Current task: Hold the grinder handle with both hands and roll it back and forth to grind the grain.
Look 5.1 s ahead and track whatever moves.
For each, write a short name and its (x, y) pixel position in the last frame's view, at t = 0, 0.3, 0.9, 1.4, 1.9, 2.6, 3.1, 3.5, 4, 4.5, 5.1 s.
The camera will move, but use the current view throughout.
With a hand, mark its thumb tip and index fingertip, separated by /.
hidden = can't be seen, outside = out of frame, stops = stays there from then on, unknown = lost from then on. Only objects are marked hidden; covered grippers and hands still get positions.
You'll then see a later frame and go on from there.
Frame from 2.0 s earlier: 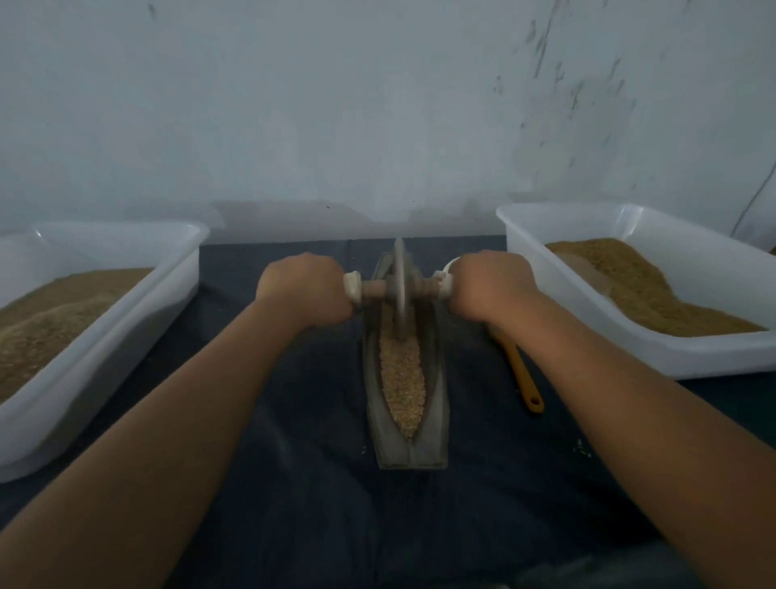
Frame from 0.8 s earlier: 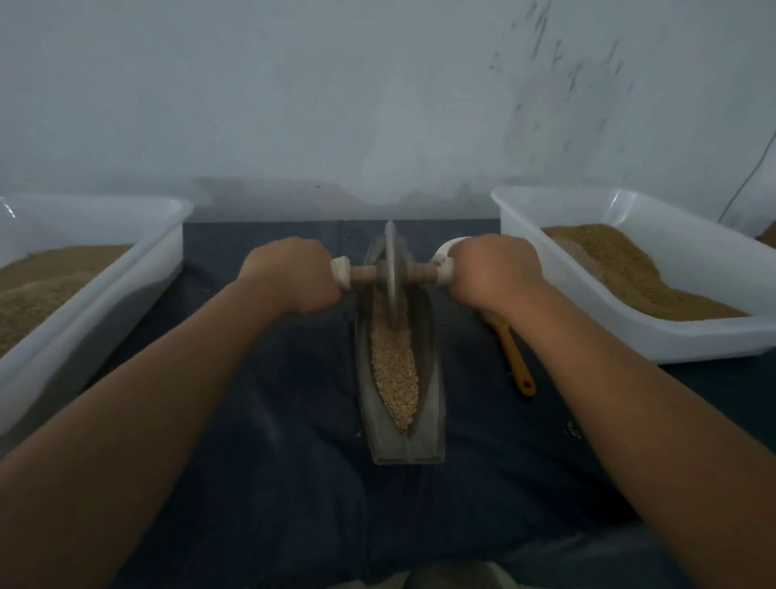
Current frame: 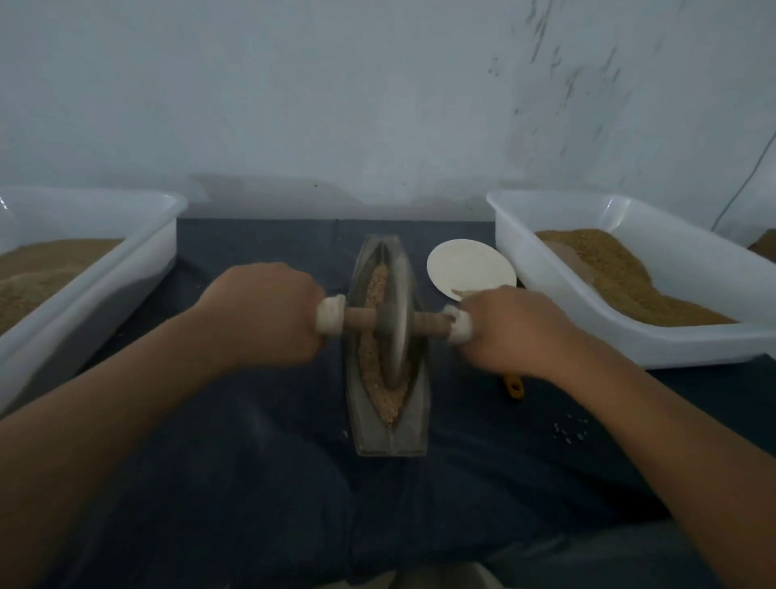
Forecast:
metal grinding wheel with wrapped wooden handles: (398, 321) (385, 280) (382, 275) (385, 299) (395, 333) (386, 290) (382, 310) (375, 330) (379, 311) (375, 292) (375, 310)
left hand: (313, 328)/(291, 325) (329, 288)/(303, 289) (330, 284)/(303, 287) (320, 307)/(294, 308) (307, 333)/(281, 331) (319, 295)/(296, 296) (321, 307)/(293, 312) (299, 347)/(272, 346) (303, 327)/(284, 324) (313, 303)/(291, 306) (299, 335)/(281, 333)
right hand: (452, 338)/(474, 342) (438, 283)/(456, 295) (441, 280)/(454, 286) (440, 303)/(461, 313) (452, 357)/(470, 361) (430, 295)/(452, 307) (433, 320)/(461, 330) (443, 333)/(471, 340) (437, 317)/(460, 328) (433, 289)/(452, 303) (433, 304)/(459, 313)

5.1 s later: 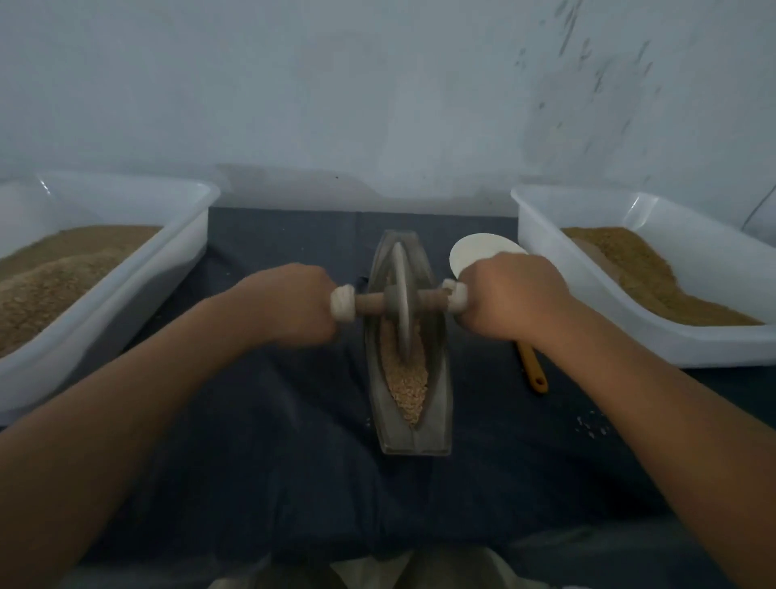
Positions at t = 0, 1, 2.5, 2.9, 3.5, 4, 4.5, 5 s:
metal grinding wheel with wrapped wooden handles: (401, 301) (405, 270) (407, 332) (406, 279) (410, 273) (415, 271) (407, 281) (407, 313)
left hand: (328, 324)/(311, 321) (348, 276)/(325, 273) (319, 356)/(297, 352) (340, 293)/(325, 291) (344, 288)/(329, 285) (348, 276)/(334, 275) (342, 290)/(320, 292) (339, 316)/(311, 316)
right hand: (458, 298)/(484, 307) (453, 267)/(473, 282) (478, 329)/(498, 332) (473, 277)/(480, 287) (471, 271)/(478, 282) (468, 275)/(481, 284) (473, 281)/(485, 288) (474, 322)/(496, 321)

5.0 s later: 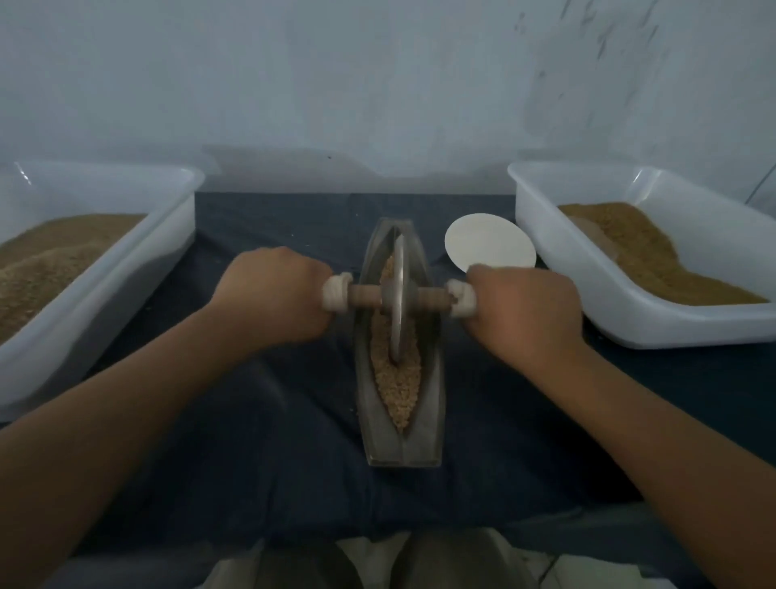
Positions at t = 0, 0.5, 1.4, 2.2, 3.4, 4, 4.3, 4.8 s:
metal grinding wheel with wrapped wooden handles: (399, 298) (410, 324) (394, 253) (408, 311) (417, 295) (409, 288) (411, 277) (403, 260)
left hand: (329, 302)/(301, 304) (314, 326)/(291, 323) (338, 271)/(321, 273) (323, 315)/(297, 315) (340, 296)/(312, 296) (334, 296)/(309, 296) (341, 282)/(320, 281) (341, 271)/(321, 277)
right hand: (467, 305)/(490, 304) (478, 334)/(505, 332) (463, 250)/(472, 257) (469, 317)/(495, 322) (466, 297)/(494, 316) (465, 290)/(485, 296) (463, 276)/(485, 291) (460, 251)/(474, 263)

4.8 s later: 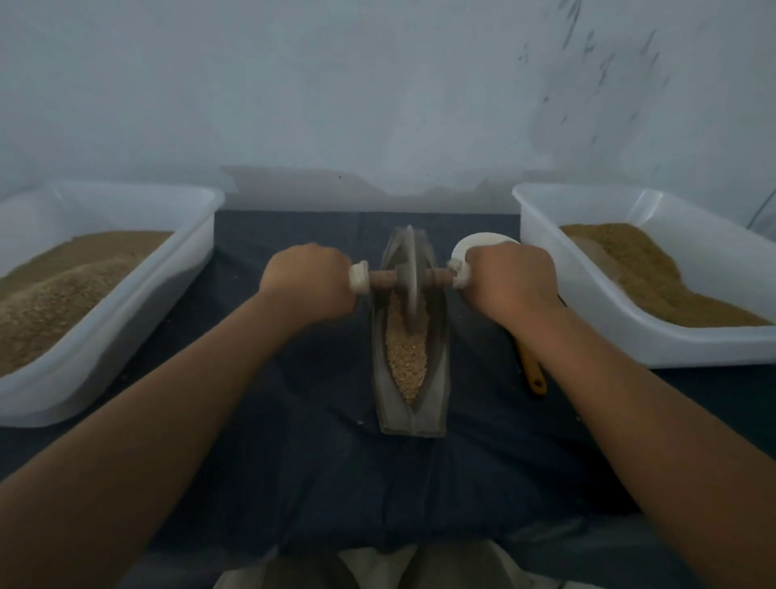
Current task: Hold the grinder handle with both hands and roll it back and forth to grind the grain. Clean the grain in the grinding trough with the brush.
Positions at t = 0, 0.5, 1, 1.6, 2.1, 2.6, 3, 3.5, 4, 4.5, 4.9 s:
metal grinding wheel with wrapped wooden handles: (411, 278) (420, 268) (416, 278) (415, 275) (418, 293) (419, 317) (411, 308) (413, 283) (412, 266) (412, 263) (413, 314)
left hand: (352, 288)/(333, 293) (365, 268)/(345, 265) (358, 288)/(336, 290) (357, 280)/(336, 285) (354, 293)/(333, 295) (343, 325)/(318, 320) (343, 318)/(320, 316) (353, 289)/(332, 295) (356, 273)/(340, 276) (360, 274)/(341, 273) (341, 325)/(324, 322)
right hand: (466, 270)/(479, 283) (465, 273)/(477, 285) (468, 275)/(482, 286) (479, 286)/(486, 288) (471, 296)/(489, 304) (474, 327)/(496, 331) (479, 309)/(491, 312) (472, 279)/(484, 290) (472, 269)/(475, 279) (459, 267)/(468, 273) (465, 330)/(476, 322)

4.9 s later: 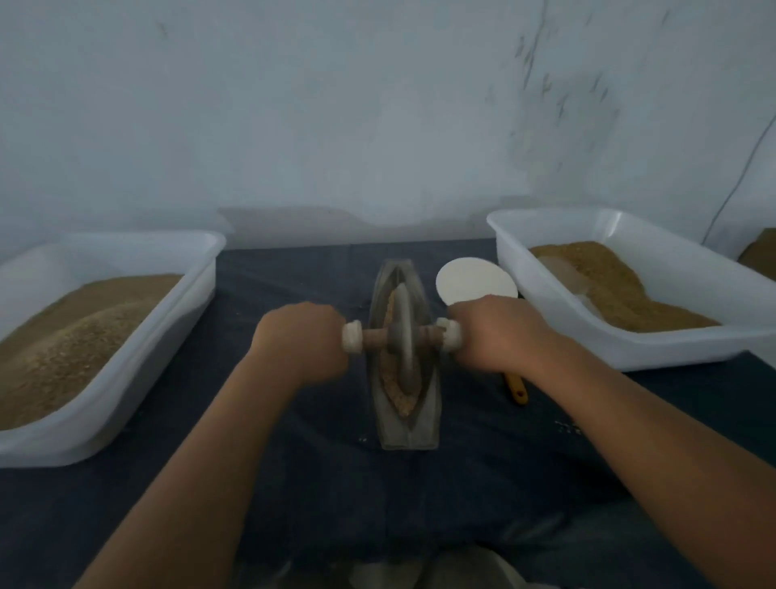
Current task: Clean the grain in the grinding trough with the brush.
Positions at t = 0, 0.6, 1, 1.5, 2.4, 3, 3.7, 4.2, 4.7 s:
metal grinding wheel with wrapped wooden handles: (403, 338) (389, 329) (367, 299) (350, 283) (356, 282) (355, 281) (359, 284) (363, 286) (374, 297)
orange-handled brush: (508, 370) (494, 338) (487, 326) (423, 259) (447, 270) (420, 321) (420, 315) (452, 305) (493, 336)
left hand: (338, 352)/(323, 350) (340, 346)/(324, 366) (333, 341)/(333, 340) (330, 342)/(321, 343) (330, 337)/(329, 337) (330, 338)/(324, 341) (331, 339)/(325, 338) (334, 338)/(330, 336) (333, 339)/(322, 354)
right hand: (451, 349)/(460, 342) (494, 356)/(502, 347) (497, 332)/(473, 327) (429, 248)/(424, 271) (445, 226)/(451, 266) (407, 288)/(420, 320) (410, 286)/(423, 318) (450, 280)/(455, 309) (488, 360)/(488, 328)

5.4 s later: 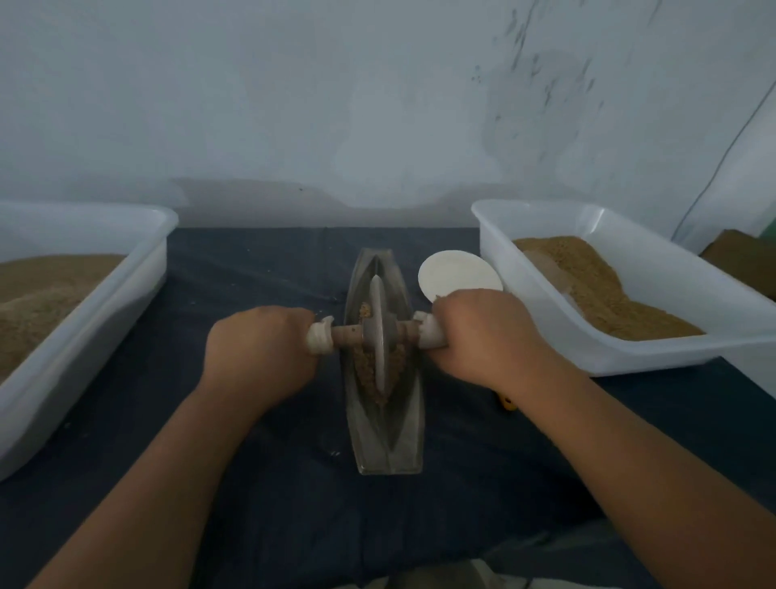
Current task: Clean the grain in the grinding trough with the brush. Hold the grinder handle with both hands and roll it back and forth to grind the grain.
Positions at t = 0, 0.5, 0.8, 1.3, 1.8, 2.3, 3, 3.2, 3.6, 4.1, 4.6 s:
metal grinding wheel with wrapped wooden handles: (380, 334) (386, 296) (384, 333) (388, 338) (386, 314) (386, 291) (381, 333) (377, 319) (376, 337) (387, 315) (385, 289)
left hand: (321, 331)/(296, 347) (331, 292)/(314, 296) (312, 345)/(295, 342) (318, 341)/(295, 340) (323, 321)/(305, 318) (331, 297)/(313, 292) (308, 355)/(289, 347) (322, 334)/(294, 335) (302, 361)/(281, 360) (317, 325)/(300, 320) (328, 297)/(310, 291)
right hand: (428, 341)/(449, 337) (424, 315)/(437, 319) (437, 358)/(450, 359) (457, 373)/(467, 369) (447, 340)/(460, 340) (439, 308)/(452, 315) (450, 358)/(468, 360) (445, 337)/(460, 339) (454, 363)/(466, 360) (441, 343)/(455, 344) (433, 308)/(445, 313)

